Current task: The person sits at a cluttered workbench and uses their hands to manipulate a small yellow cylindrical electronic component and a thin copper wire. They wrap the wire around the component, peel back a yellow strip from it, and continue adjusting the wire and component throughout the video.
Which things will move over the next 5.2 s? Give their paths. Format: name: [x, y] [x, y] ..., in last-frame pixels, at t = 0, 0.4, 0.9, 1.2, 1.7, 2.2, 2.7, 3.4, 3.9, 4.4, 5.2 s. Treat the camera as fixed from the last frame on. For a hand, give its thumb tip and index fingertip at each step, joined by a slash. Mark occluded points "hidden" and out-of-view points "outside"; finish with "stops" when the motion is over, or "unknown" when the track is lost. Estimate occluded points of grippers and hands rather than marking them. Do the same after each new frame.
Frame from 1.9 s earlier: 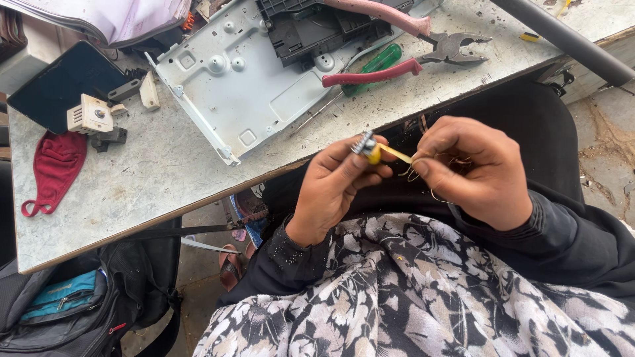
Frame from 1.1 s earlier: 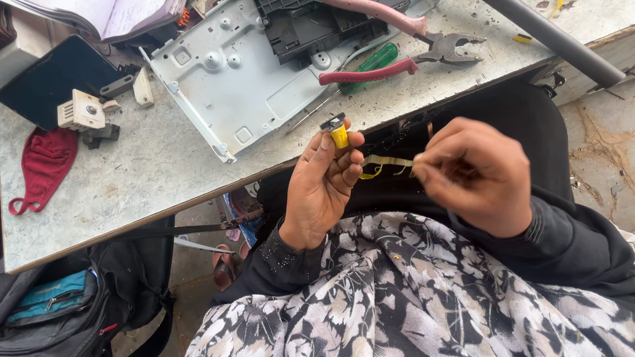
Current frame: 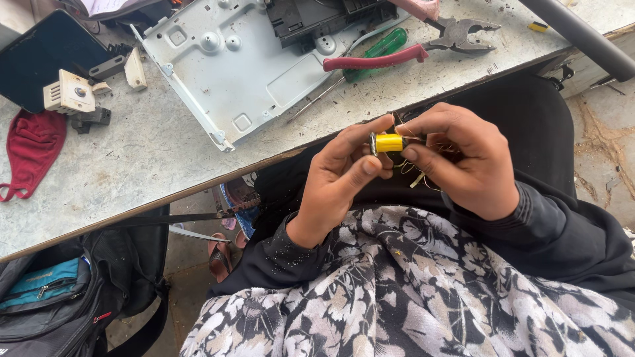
small yellow cylindrical component: [386, 143] [392, 154] [387, 151] [390, 156] [387, 157] [387, 157] [381, 152] [389, 160] [386, 163] [387, 169] [397, 173]
tangle of thin copper wire: [440, 151] [444, 147] [445, 157] [442, 165] [445, 167] [441, 165] [438, 160] [446, 174] [449, 170] [443, 176] [436, 174]
left hand: [374, 165]/[385, 124] [392, 182]/[383, 142] [376, 156]/[383, 138] [389, 171]/[387, 147] [371, 157]/[393, 147] [375, 163]/[386, 148] [364, 154]/[382, 143] [383, 173]/[395, 151] [371, 166]/[394, 149] [388, 182]/[385, 159] [400, 187]/[395, 161]
right hand: [407, 149]/[406, 129] [408, 149]/[415, 137] [414, 152]/[409, 139] [405, 161]/[408, 141] [408, 165]/[410, 144] [403, 168]/[405, 143] [416, 154]/[412, 139] [407, 177]/[411, 158] [413, 175]/[416, 153] [409, 179]/[408, 155] [408, 168]/[412, 155]

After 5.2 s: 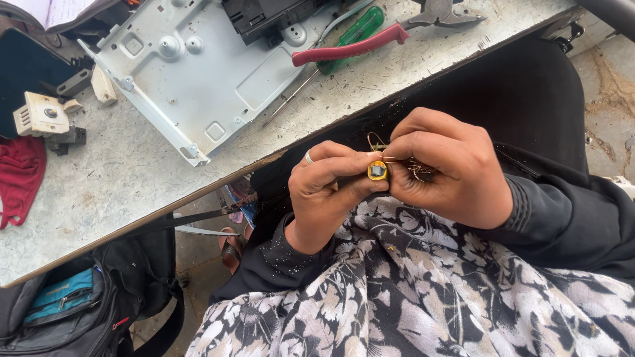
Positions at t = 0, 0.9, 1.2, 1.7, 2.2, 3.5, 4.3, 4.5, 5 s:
tangle of thin copper wire: [418, 170] [425, 169] [428, 171] [426, 164] [421, 160] [419, 164] [416, 172] [414, 174] [428, 161]
right hand: [388, 165]/[390, 151] [399, 169]/[389, 155] [398, 172]/[393, 156] [398, 166]/[389, 148] [395, 162]/[390, 149] [392, 166]/[381, 147] [388, 171]/[393, 155] [392, 174]/[399, 162] [395, 177]/[394, 142]

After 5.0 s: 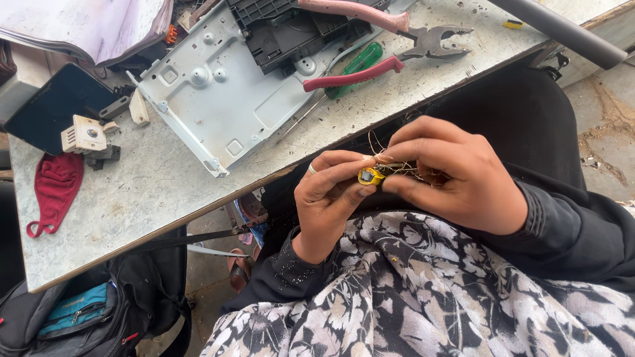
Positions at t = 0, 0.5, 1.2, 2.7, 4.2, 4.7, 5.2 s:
small yellow cylindrical component: [369, 177] [368, 183] [362, 178] [336, 173] [336, 172] [333, 173] [356, 187]
tangle of thin copper wire: [419, 173] [417, 184] [441, 167] [431, 170] [469, 167] [464, 163] [478, 156]
long wide yellow tape strip: [378, 177] [378, 179] [385, 175] [371, 176] [400, 165] [399, 163] [425, 155]
left hand: [373, 187]/[370, 163] [378, 195]/[373, 172] [373, 192]/[375, 168] [358, 183]/[351, 169] [347, 182]/[343, 156] [355, 185]/[343, 162] [362, 200]/[368, 164]
right hand: [391, 187]/[388, 156] [389, 184]/[394, 173] [407, 179]/[418, 175] [405, 184]/[416, 176] [457, 164]/[463, 158] [453, 161]/[460, 153] [490, 125]/[491, 120]

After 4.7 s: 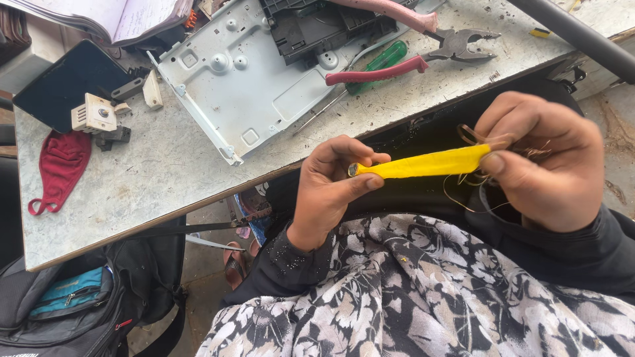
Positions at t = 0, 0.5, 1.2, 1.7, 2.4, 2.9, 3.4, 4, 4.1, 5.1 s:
small yellow cylindrical component: [355, 170] [378, 185] [366, 172] [360, 167] [348, 157] [358, 176] [352, 165] [361, 182] [340, 183] [378, 171]
tangle of thin copper wire: [496, 169] [511, 162] [528, 155] [510, 159] [499, 164] [537, 148] [513, 157] [539, 148] [526, 150] [444, 166]
long wide yellow tape strip: [427, 164] [455, 158] [460, 144] [449, 153] [437, 155] [468, 139] [450, 145] [466, 142] [583, 100] hidden
left hand: [376, 183]/[367, 159] [384, 199]/[392, 163] [375, 185]/[378, 159] [374, 177]/[367, 162] [364, 169]/[357, 150] [356, 181]/[364, 156] [366, 170]/[355, 156] [373, 197]/[376, 161] [345, 190]/[349, 154] [371, 180]/[377, 152]
right hand: [485, 166]/[493, 158] [528, 132]/[529, 127] [543, 122]/[540, 121] [530, 143]/[530, 139] [521, 146]/[519, 141] [572, 99]/[564, 114] [545, 130]/[539, 128] [571, 100]/[564, 104] [584, 83]/[578, 82] [416, 175]/[409, 159]

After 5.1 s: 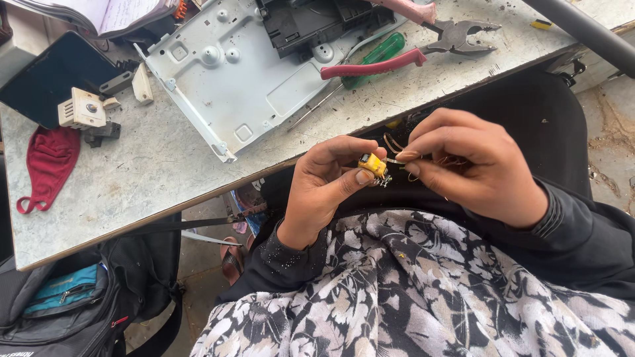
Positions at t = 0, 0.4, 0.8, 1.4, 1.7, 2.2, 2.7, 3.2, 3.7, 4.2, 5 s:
small yellow cylindrical component: [374, 166] [378, 166] [381, 170] [385, 170] [389, 164] [390, 166] [392, 169] [394, 170] [401, 169] [393, 163] [408, 163]
tangle of thin copper wire: [442, 160] [433, 170] [434, 171] [430, 175] [443, 168] [433, 171] [423, 168] [428, 169] [429, 165] [437, 167] [436, 163]
left hand: [367, 175]/[372, 146] [372, 177]/[374, 160] [373, 180]/[374, 171] [380, 181]/[375, 154] [382, 177]/[384, 158] [387, 171]/[389, 156] [390, 173]/[393, 155] [389, 174]/[394, 158] [397, 173]/[401, 157] [392, 174]/[389, 157] [403, 173]/[406, 159]
right hand: [413, 170]/[406, 154] [393, 188]/[398, 158] [394, 192]/[400, 150] [391, 189]/[400, 146] [412, 166]/[407, 147] [400, 167]/[397, 150] [400, 166]/[400, 155] [400, 175]/[398, 159] [404, 164]/[406, 154] [406, 167]/[405, 149] [409, 164]/[406, 151]

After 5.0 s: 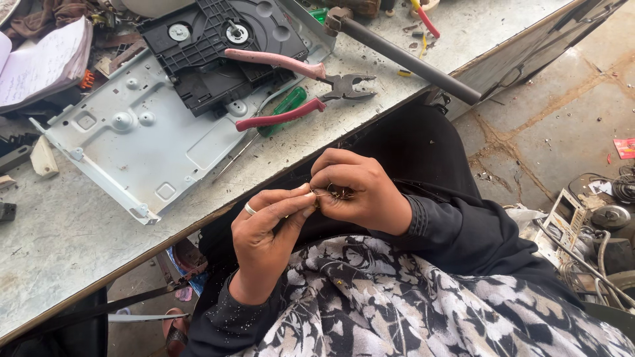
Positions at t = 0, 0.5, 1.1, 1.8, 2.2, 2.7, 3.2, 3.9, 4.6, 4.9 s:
small yellow cylindrical component: [314, 196] [308, 202] [309, 207] [301, 204] [301, 202] [307, 205] [308, 201] [301, 202] [306, 204] [310, 203]
left hand: [313, 206]/[311, 193] [304, 207]/[302, 194] [307, 213]/[305, 200] [301, 211]/[294, 199] [302, 212]/[298, 202] [305, 214]/[301, 203] [305, 209]/[303, 199] [299, 211]/[295, 196] [306, 213]/[301, 198] [308, 212]/[304, 199]
right hand: [317, 197]/[311, 186] [317, 206]/[309, 193] [320, 205]/[312, 194] [315, 200]/[308, 184] [317, 205]/[312, 194] [313, 202]/[310, 191] [313, 196]/[310, 186] [313, 201]/[305, 190] [316, 205]/[313, 196] [316, 203]/[319, 197]

